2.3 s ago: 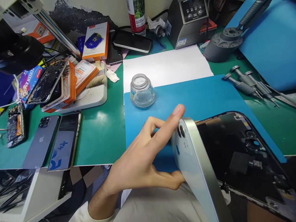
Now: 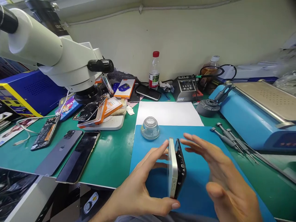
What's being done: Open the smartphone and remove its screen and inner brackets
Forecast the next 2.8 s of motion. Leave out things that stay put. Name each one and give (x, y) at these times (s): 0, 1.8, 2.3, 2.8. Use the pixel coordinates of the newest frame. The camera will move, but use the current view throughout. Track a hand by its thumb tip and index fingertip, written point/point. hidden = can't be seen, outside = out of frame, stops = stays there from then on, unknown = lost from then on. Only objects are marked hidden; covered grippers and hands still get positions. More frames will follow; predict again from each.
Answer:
light green smartphone: (175, 168) (146, 169) (146, 167) (146, 165)
gray star-cap precision screwdriver: (225, 94) (225, 94) (225, 94) (233, 88)
left hand: (177, 210)/(168, 142) (160, 182)/(132, 156) unknown
right hand: (206, 190)/(191, 141) (243, 161)/(231, 151) (232, 93)/(241, 87) (231, 79)/(238, 74)

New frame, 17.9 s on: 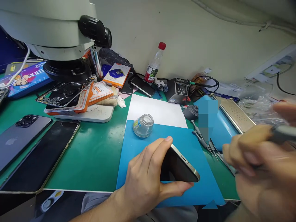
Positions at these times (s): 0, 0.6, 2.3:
gray star-cap precision screwdriver: (280, 134) (207, 171) hidden
left hand: (195, 179)/(172, 138) (193, 181)/(173, 140) (203, 186)/(171, 141)
right hand: (261, 137)/(268, 98) (193, 158)/(190, 167) unknown

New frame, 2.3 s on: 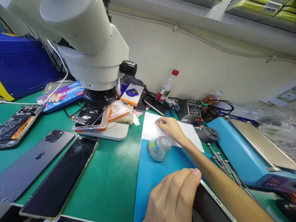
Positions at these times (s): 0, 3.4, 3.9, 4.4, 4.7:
light green smartphone: (210, 205) hidden hidden (203, 212) (196, 211)
gray star-cap precision screwdriver: hidden (197, 155) (197, 155) (197, 155) (211, 147)
gray precision screwdriver: hidden (232, 126) (229, 125) (220, 128) (220, 128)

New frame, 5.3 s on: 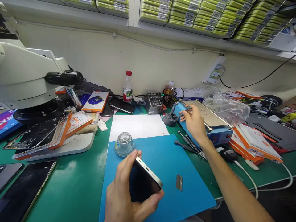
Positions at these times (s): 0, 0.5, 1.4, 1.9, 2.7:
light green smartphone: (144, 181) (144, 181) (163, 197) (166, 197) (146, 179)
left hand: (144, 177)/(133, 151) (146, 177)/(133, 150) (162, 209)/(178, 184) (142, 195)/(165, 161) (136, 196)/(149, 155)
right hand: (180, 109)/(181, 106) (175, 111)/(177, 108) (181, 171)/(160, 176) unknown

